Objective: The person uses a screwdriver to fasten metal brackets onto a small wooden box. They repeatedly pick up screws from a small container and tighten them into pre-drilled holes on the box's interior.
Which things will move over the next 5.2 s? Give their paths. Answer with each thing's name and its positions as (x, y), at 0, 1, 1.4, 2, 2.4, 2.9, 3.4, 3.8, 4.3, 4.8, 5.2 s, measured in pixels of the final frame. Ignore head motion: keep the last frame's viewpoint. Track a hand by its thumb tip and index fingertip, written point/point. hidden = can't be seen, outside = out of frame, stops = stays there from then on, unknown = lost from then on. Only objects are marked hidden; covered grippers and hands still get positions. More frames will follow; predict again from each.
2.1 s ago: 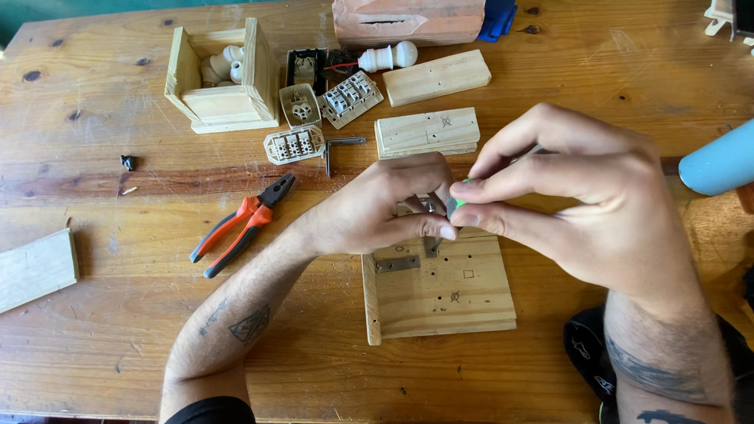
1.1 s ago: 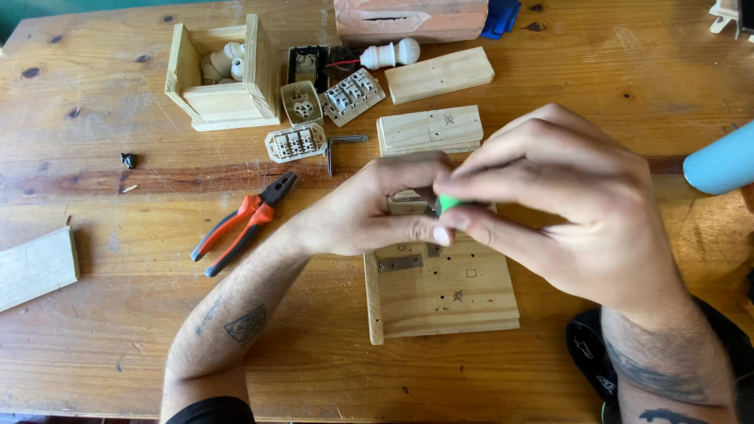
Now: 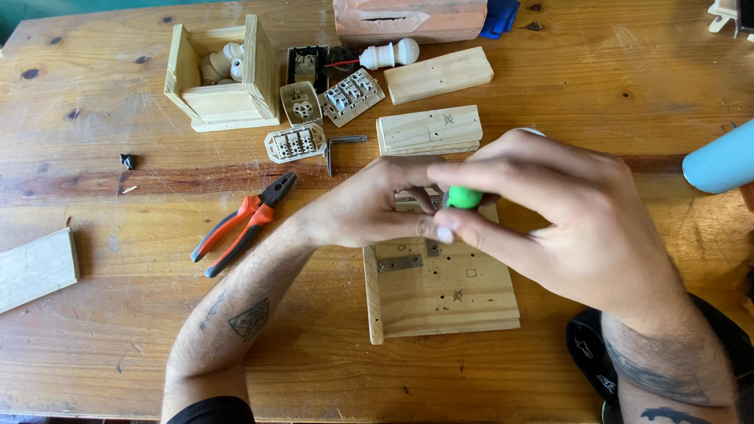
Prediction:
green and black screwdriver: (462, 198) (451, 221) (403, 100) (334, 49) (340, 54) (334, 54) (328, 51) (322, 50) (332, 61) (407, 135) (496, 221)
small wooden plank with metal bracket: (425, 200) (425, 200) (425, 200) (425, 200) (425, 200) (425, 200) (431, 202) (453, 194) (450, 250) (455, 267) (455, 267)
left hand: (450, 243)/(473, 205) (451, 263)/(460, 232) (419, 150)/(419, 131) (342, 94)/(349, 91) (348, 98)/(352, 97) (341, 101)/(348, 97) (339, 100)/(347, 96) (334, 97)/(345, 91) (338, 106)/(363, 96) (421, 188)/(448, 167) (482, 255)/(487, 233)
right hand: (442, 216)/(435, 173) (435, 244)/(413, 186) (460, 184)/(484, 184) (454, 242)/(459, 252) (457, 240)/(450, 244) (523, 146)/(521, 143) (417, 227)/(399, 186) (461, 188)/(419, 121) (441, 223)/(423, 200) (463, 127)/(461, 116) (503, 190)/(510, 157)

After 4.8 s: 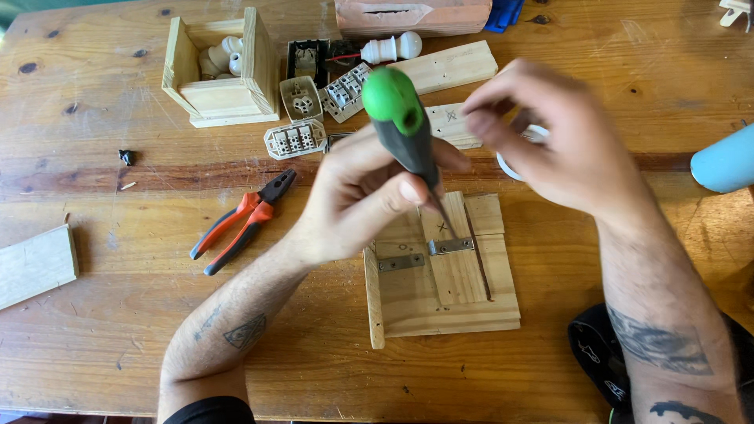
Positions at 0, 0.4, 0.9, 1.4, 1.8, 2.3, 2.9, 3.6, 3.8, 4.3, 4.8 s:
green and black screwdriver: (408, 135) (499, 224) (509, 223) (507, 225) (503, 220) (500, 216) (499, 195) (486, 214) (497, 199) (493, 207) (492, 204)
left hand: (422, 191)/(450, 167) (484, 259)/(490, 235) (474, 243)/(484, 236) (472, 245)/(482, 239) (474, 246)/(479, 243) (477, 238)/(493, 230) (474, 226)/(488, 221) (479, 252)/(481, 223) (478, 233)/(484, 220) (482, 243)/(479, 214) (485, 241)/(472, 213)
right hand: (466, 126)/(464, 114) (508, 193)/(515, 159) (473, 239)/(494, 194) (473, 244)/(493, 199) (487, 238)/(498, 189) (507, 237)/(489, 190) (515, 195)/(500, 160) (496, 224)/(487, 184) (515, 195)/(491, 167) (513, 214)/(482, 182) (502, 196)/(490, 166)

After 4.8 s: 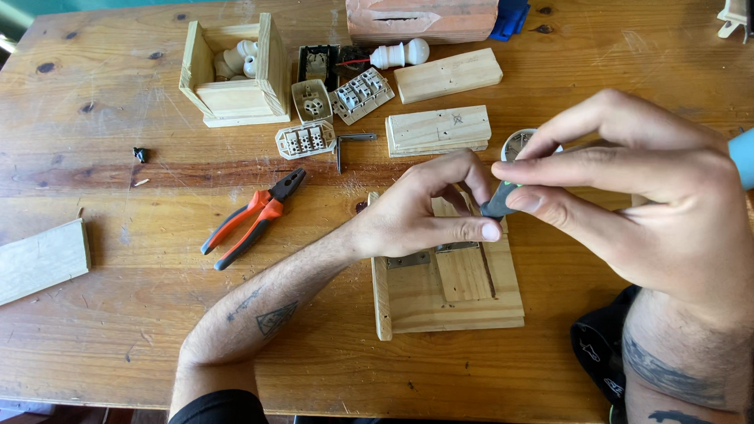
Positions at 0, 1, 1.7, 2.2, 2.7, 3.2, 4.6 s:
green and black screwdriver: (502, 198) (514, 201) (506, 217) (508, 220) (508, 227) (503, 238) (309, 59)
left hand: (494, 234)/(481, 208) (481, 226)/(502, 217) (492, 250)/(494, 222) (492, 249)/(498, 231) (491, 263)/(495, 237) (480, 274)/(500, 240) (348, 107)/(360, 83)
right hand: (513, 188)/(501, 160) (532, 209)/(512, 166) (517, 218)/(510, 189) (527, 227)/(517, 198) (525, 246)/(509, 221) (516, 276)/(500, 254) (468, 235)/(459, 232)

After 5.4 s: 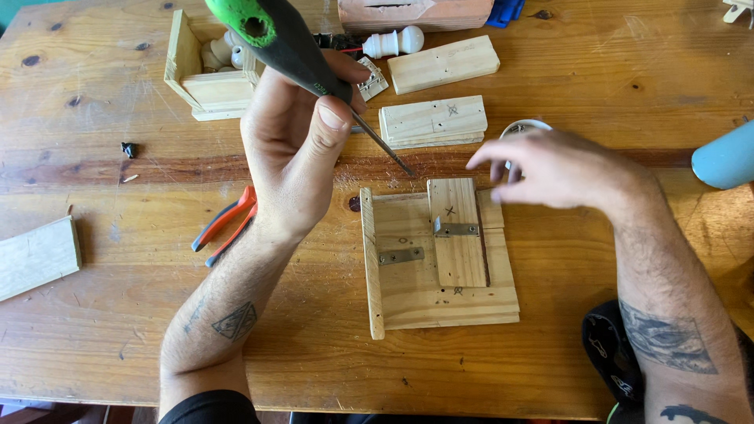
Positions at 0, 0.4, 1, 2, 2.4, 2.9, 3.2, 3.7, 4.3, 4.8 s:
green and black screwdriver: (297, 57) (308, 63) (493, 174) (497, 188) (498, 192) (494, 196) (497, 195) (495, 204) (494, 208) (485, 214)
small wooden plank with metal bracket: (457, 233) (446, 236) (448, 256) stops
left hand: (334, 107)/(347, 83) (346, 118)/(362, 86) (484, 217)/(493, 197) (478, 216)/(478, 214) (482, 224)/(487, 211) (481, 231)/(485, 213) (482, 230)/(489, 213) (474, 225)/(484, 218) (471, 227)/(489, 219) (471, 236)/(465, 222)
right hand: (496, 201)/(475, 170) (475, 230)/(438, 178) (563, 148)/(532, 104) (495, 205)/(512, 156) (500, 209)/(506, 168) (501, 217)/(502, 174) (487, 203)/(504, 173) (488, 217)/(503, 186) (486, 223)/(505, 190) (493, 231)/(499, 204)

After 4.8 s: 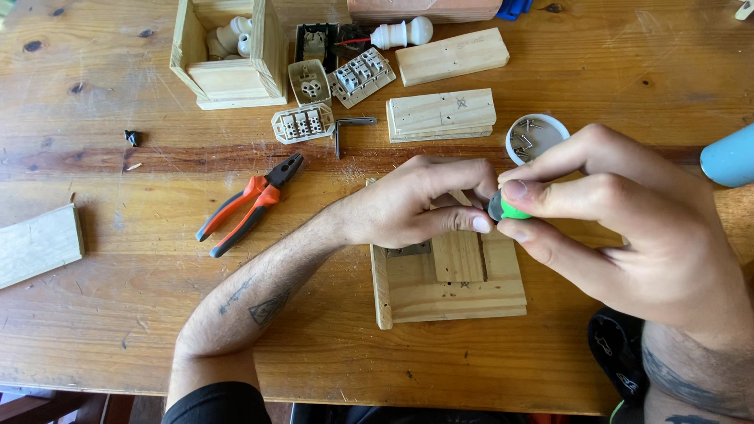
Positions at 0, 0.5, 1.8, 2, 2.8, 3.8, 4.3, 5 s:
green and black screwdriver: (504, 206) (519, 203) (547, 196) (542, 203) (542, 214) (541, 207) (539, 199) (531, 210)
left hand: (488, 229)/(481, 214) (510, 234)/(486, 212) (510, 215)/(533, 199) (508, 222)/(534, 206) (513, 239)/(523, 215) (513, 232)/(528, 208) (510, 223)/(536, 204) (511, 236)/(519, 216)
right hand: (512, 223)/(521, 196) (527, 220)/(539, 193) (567, 206)/(574, 181) (555, 215)/(563, 193) (561, 234)/(567, 201) (590, 212)/(557, 191) (543, 217)/(578, 184) (532, 220)/(553, 194)

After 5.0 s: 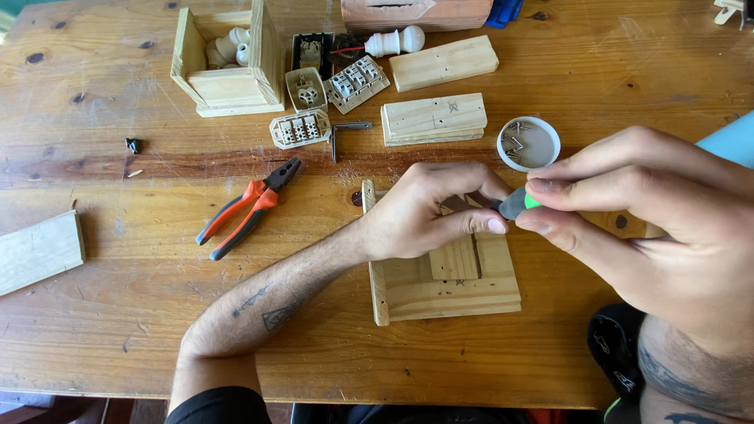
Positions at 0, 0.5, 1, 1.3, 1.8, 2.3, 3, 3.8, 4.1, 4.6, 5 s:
green and black screwdriver: (518, 203) (514, 205) (517, 196) (515, 204) (504, 192) (502, 191) (354, 72) (359, 65) (368, 67) (368, 60) (385, 60)
small wooden plank with metal bracket: (454, 252) (454, 252) (454, 252) (454, 252) (454, 252) (454, 252) (454, 252) (452, 224) stops
left hand: (501, 229)/(509, 210) (500, 235)/(490, 214) (502, 226)/(496, 202) (498, 229)/(499, 210) (497, 221)/(496, 202) (500, 224)/(478, 202) (372, 125)/(372, 107) (375, 121)/(373, 106) (382, 123)/(379, 112) (369, 125)/(376, 107) (370, 121)/(380, 104)
right hand: (519, 211)/(537, 185) (517, 215)/(522, 181) (522, 206)/(533, 179) (527, 215)/(508, 170) (526, 196)/(496, 159) (531, 184)/(497, 152) (456, 232)/(488, 223) (460, 229)/(478, 208) (464, 214)/(481, 206) (510, 148)/(515, 143) (482, 178)/(475, 164)

